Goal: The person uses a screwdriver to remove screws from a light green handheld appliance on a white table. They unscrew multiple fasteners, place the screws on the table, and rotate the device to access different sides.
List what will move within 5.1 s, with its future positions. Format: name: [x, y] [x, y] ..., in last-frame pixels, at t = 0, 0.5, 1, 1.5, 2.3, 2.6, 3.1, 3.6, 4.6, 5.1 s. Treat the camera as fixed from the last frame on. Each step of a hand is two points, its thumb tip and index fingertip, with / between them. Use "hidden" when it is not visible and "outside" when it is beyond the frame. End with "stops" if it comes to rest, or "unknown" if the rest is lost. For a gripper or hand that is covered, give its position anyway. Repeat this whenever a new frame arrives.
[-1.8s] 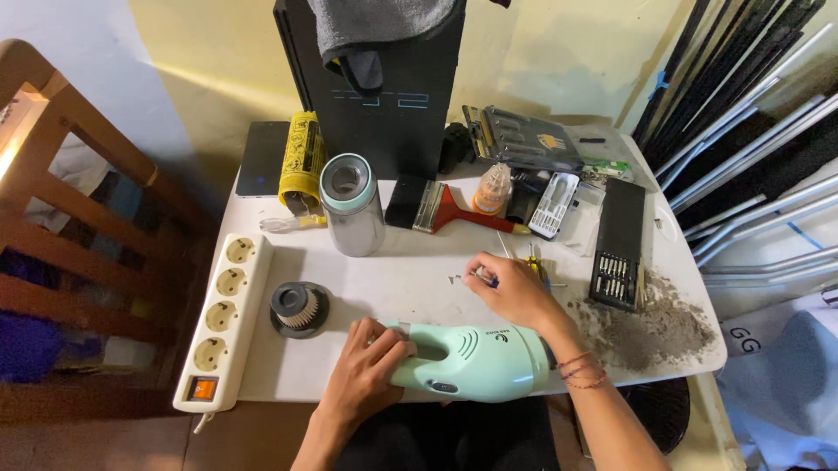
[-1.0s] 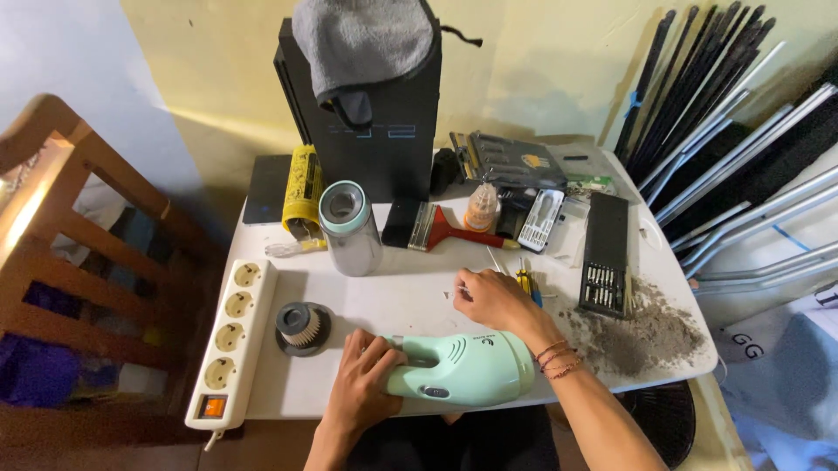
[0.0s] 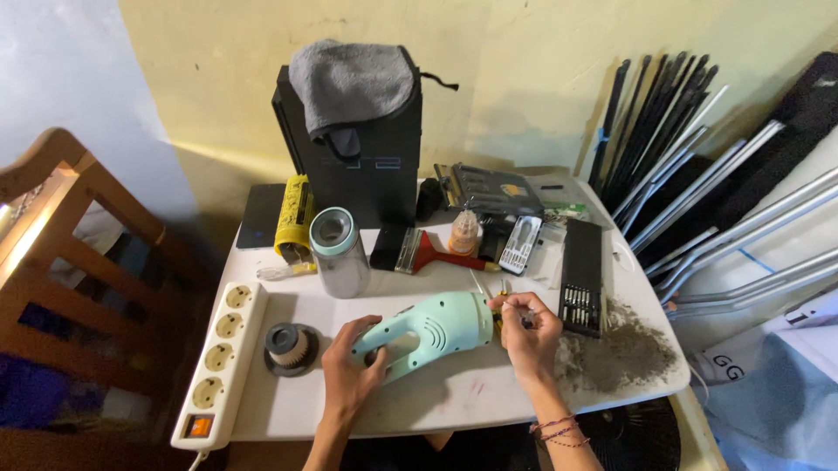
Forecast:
blue-handled screwdriver: [526, 319] [531, 339] [521, 346] [521, 344] [529, 354] [532, 357] [535, 357] [539, 353] [539, 347] [522, 352]
tiny metal screw: hidden hidden hidden hidden hidden hidden hidden hidden [506, 318] [483, 327]
right hand: [505, 304]/[501, 307] [502, 323]/[506, 330] [496, 322]/[496, 309] [496, 318]/[497, 309] [506, 325]/[506, 318] [508, 327]/[506, 316] [510, 328]/[513, 317] [512, 327]/[516, 318] [507, 323]/[511, 319] [485, 334]/[488, 326]

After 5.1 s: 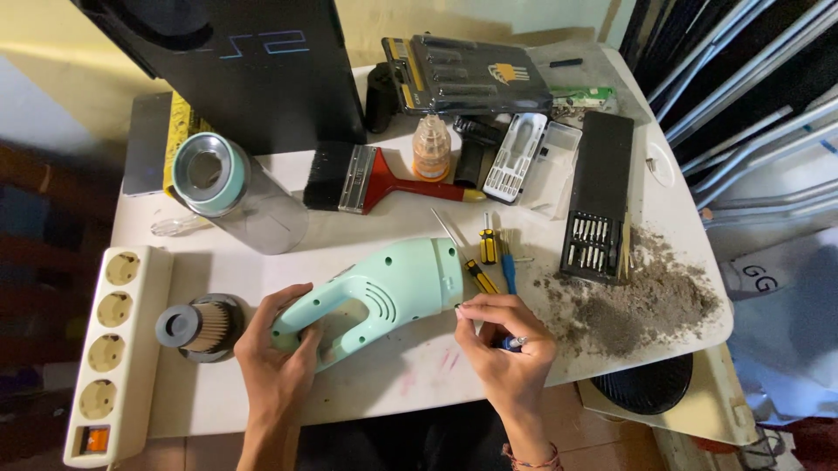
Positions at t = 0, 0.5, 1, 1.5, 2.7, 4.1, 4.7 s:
mint green handheld vacuum body: [373, 296] [375, 295] [374, 299] [378, 299] [378, 319] [369, 315] [367, 314]
blue-handled screwdriver: [511, 343] [508, 342] [526, 336] [519, 340] [491, 340] [469, 333] [464, 334]
left hand: [317, 324]/[306, 288] [319, 323]/[306, 289] [318, 325]/[306, 291] [314, 329]/[305, 292] [433, 339]/[409, 265] [430, 338]/[404, 261] [431, 339]/[400, 260]
right hand: [461, 316]/[464, 309] [457, 315]/[463, 307] [496, 325]/[515, 302] [491, 331]/[484, 288] [481, 352]/[494, 334] [465, 342]/[468, 327] [457, 339]/[474, 327]

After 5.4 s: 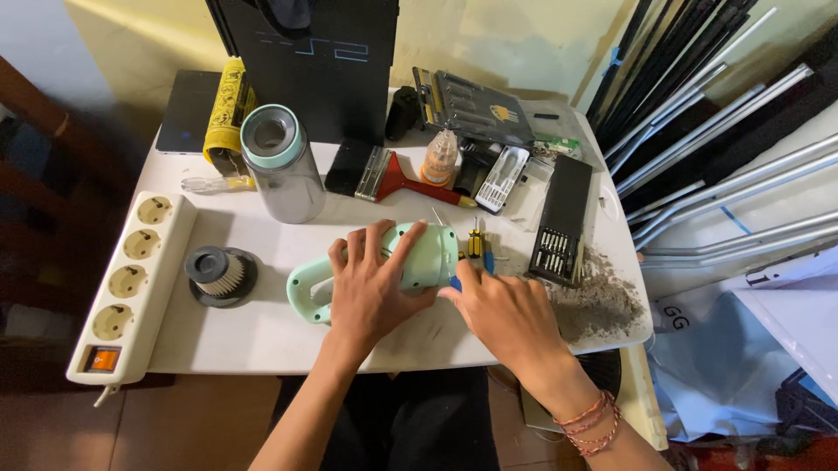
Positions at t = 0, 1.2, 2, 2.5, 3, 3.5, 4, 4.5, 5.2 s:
right hand: [441, 295]/[470, 280] [432, 281]/[463, 271] [443, 288]/[466, 280] [455, 286]/[471, 276] [433, 270]/[460, 264] [444, 285]/[463, 280] [476, 286]/[462, 273] [455, 293]/[457, 261] [452, 293]/[455, 264]

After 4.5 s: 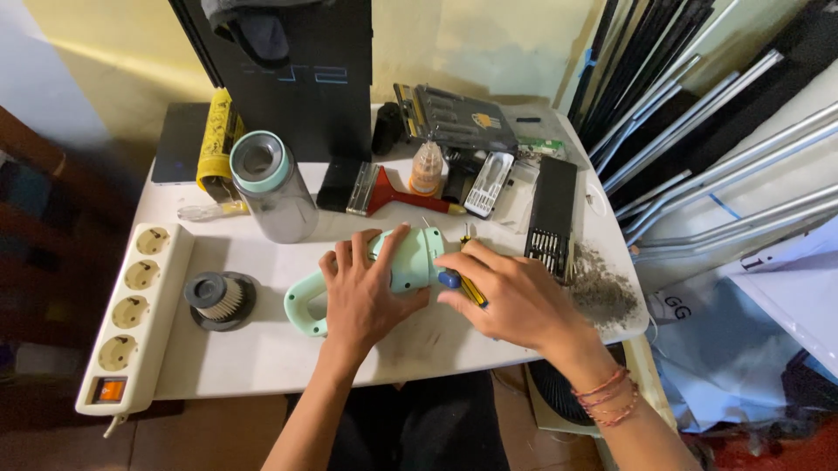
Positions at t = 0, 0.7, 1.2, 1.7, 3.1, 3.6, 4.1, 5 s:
right hand: [443, 297]/[442, 265] [441, 297]/[441, 268] [457, 288]/[441, 269] [449, 296]/[435, 262] [462, 283]/[461, 282] [435, 275]/[453, 270] [439, 272]/[449, 265] [437, 276]/[449, 262]

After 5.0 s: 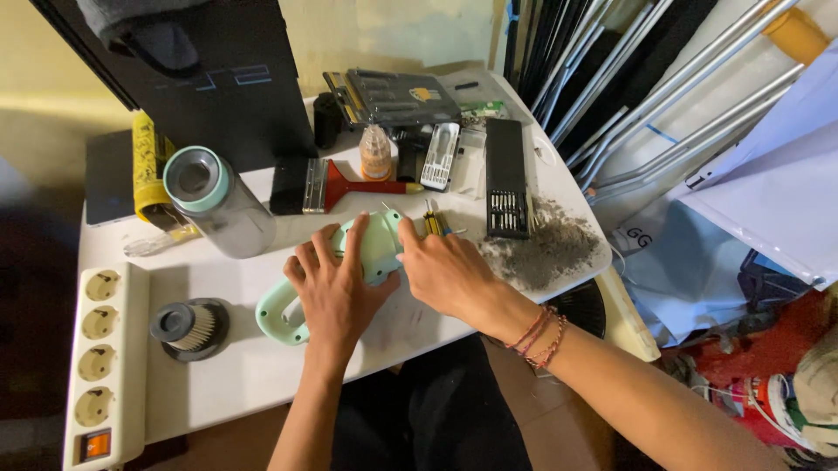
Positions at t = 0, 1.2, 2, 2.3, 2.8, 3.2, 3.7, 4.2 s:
right hand: [402, 255]/[412, 239] [416, 261]/[416, 253] [419, 259]/[419, 258] [408, 255]/[403, 240] [420, 264]/[420, 264] [414, 261]/[414, 259] [420, 269]/[412, 246] [410, 253]/[408, 248]

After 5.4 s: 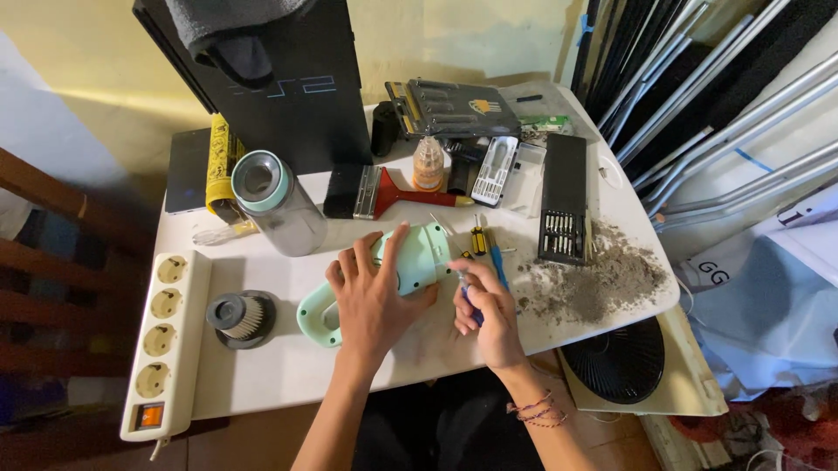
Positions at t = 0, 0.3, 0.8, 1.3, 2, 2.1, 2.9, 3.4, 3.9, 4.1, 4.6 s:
mint green handheld vacuum body: [385, 276] [383, 278] [375, 279] [379, 284] [377, 280] [380, 280] [382, 280] [382, 278] [379, 280] [352, 278] [294, 260]
blue-handled screwdriver: [471, 300] [480, 299] [474, 299] [469, 301] [467, 301] [468, 295] [463, 282] [460, 281] [463, 277] [459, 282] [421, 274]
left hand: [432, 292]/[402, 224] [432, 291]/[400, 227] [404, 315]/[382, 232] [404, 310]/[397, 247] [408, 307]/[382, 237] [413, 311]/[374, 237] [413, 307]/[371, 236] [409, 306]/[373, 238] [402, 310]/[373, 243] [384, 307]/[339, 240] [326, 298]/[257, 241]
right hand: [471, 290]/[451, 267] [484, 277]/[467, 266] [474, 277]/[459, 258] [466, 280]/[463, 275] [464, 279]/[459, 275] [464, 280]/[458, 279] [460, 280]/[457, 279] [458, 282]/[455, 281] [462, 279]/[457, 273] [455, 283]/[452, 279] [401, 276]/[411, 266]

